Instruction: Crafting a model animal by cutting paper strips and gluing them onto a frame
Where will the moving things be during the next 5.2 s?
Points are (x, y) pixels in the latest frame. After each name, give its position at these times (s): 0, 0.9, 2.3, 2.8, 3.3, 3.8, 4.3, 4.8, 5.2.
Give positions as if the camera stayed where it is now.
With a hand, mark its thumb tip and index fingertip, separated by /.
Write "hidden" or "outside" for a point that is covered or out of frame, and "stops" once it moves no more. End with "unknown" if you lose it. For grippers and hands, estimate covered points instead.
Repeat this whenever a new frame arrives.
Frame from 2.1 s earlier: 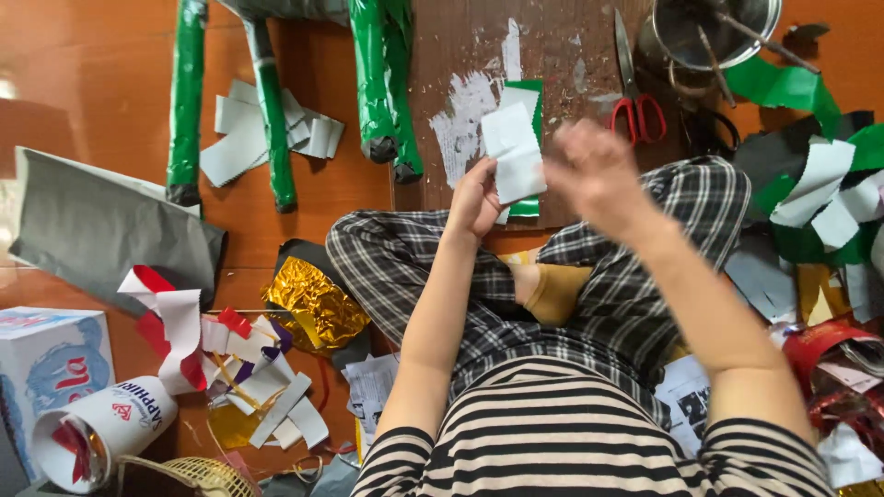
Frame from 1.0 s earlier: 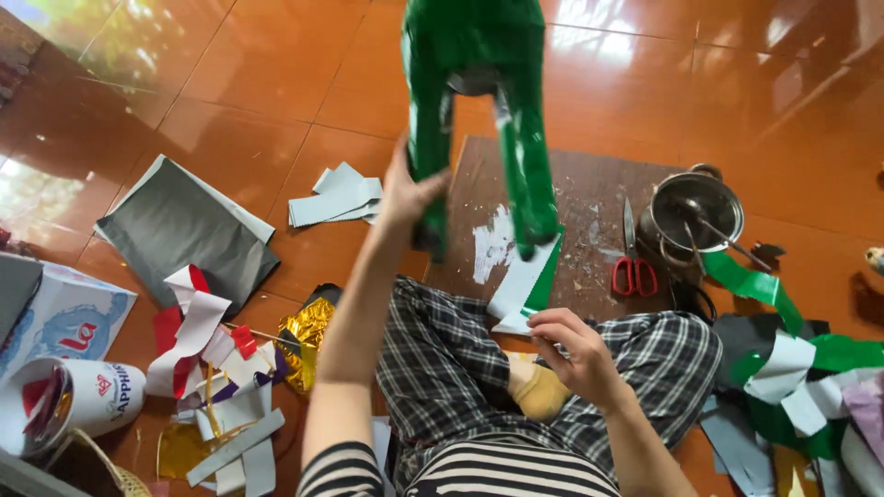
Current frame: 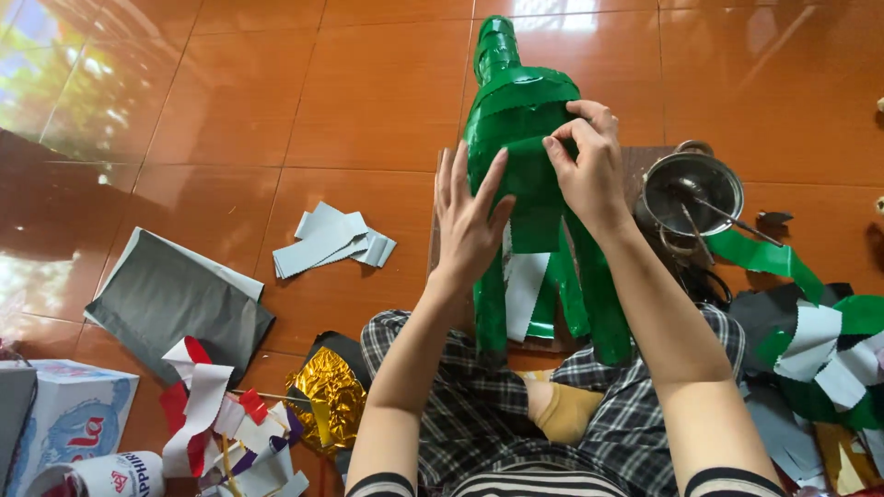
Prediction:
green paper-covered model animal: (525, 152) (532, 146) (549, 137) (543, 144) (532, 95) (491, 79) (474, 91) (478, 86) (490, 90)
short green paper strip with white back: (533, 193) (537, 190) (543, 168) (534, 172) hidden hidden hidden hidden hidden
left hand: (517, 198)/(503, 155) (519, 178)/(513, 137) (519, 177)/(519, 196) (519, 188)/(518, 202) (497, 236)/(504, 241) (487, 217)/(503, 226) (482, 229)/(501, 226) (479, 225)/(496, 225) (487, 232)/(505, 231)
right hand: (548, 140)/(555, 140) (554, 163)/(550, 138) (564, 171)/(571, 189) (533, 206)/(528, 191) (525, 139)/(542, 146) (488, 139)/(495, 121) (494, 127)/(508, 128) (500, 138)/(505, 124) (528, 150)/(521, 148)

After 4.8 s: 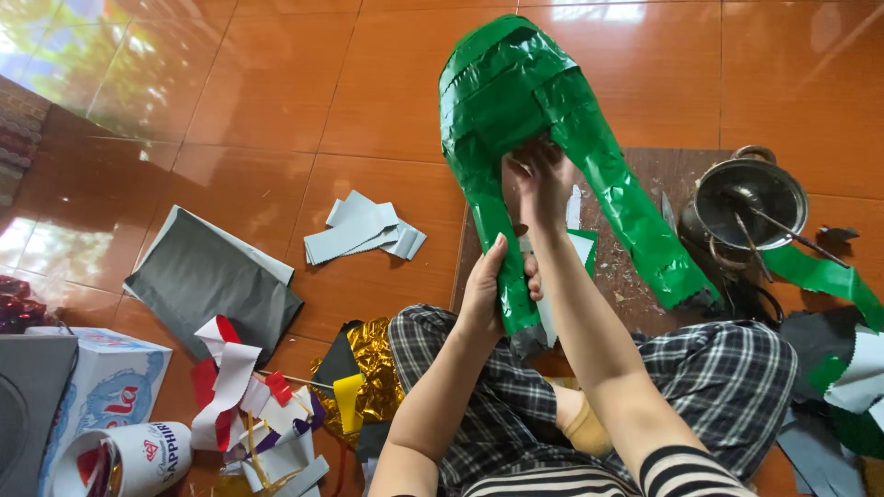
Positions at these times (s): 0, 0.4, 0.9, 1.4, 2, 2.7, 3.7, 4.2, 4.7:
green paper-covered model animal: (511, 94) (523, 99) (529, 109) (518, 111) (548, 121) (585, 147) (614, 171) (622, 166) (650, 163)
left hand: (500, 236)/(517, 236) (507, 244)/(526, 243) (513, 253)/(529, 254) (497, 255)/(499, 260) (503, 260)/(511, 253) (521, 286)/(500, 258) (504, 250)/(475, 230) (504, 251)/(479, 228) (481, 282)/(458, 263)
right hand: (529, 147)/(535, 133) (557, 162)/(550, 159) (593, 138)/(589, 138) (621, 159)/(587, 137) (576, 152)/(582, 102) (502, 326)/(516, 271) (611, 256)/(623, 251) (615, 259)/(629, 255) (569, 265)/(563, 257)

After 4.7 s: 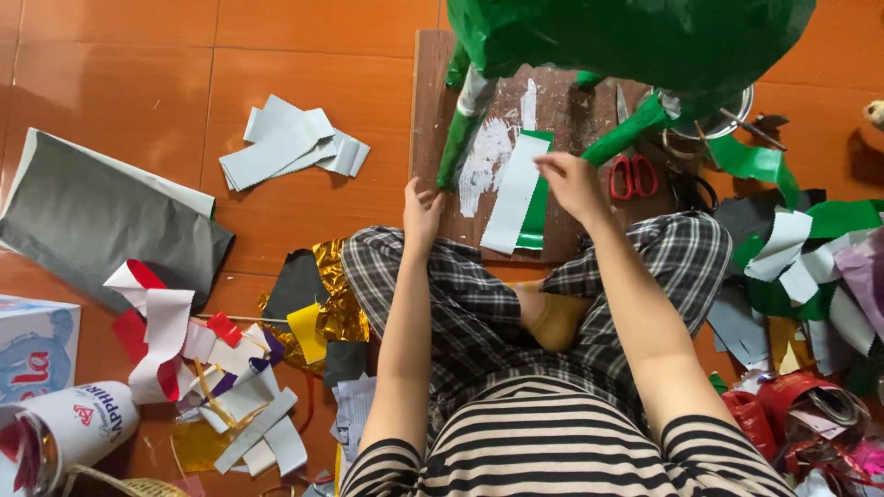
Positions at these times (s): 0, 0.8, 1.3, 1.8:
green paper-covered model animal: (628, 41) hidden hidden outside
left hand: (445, 195)/(417, 177) (511, 186)/(503, 192) (497, 209)/(492, 213) (499, 211)/(494, 211)

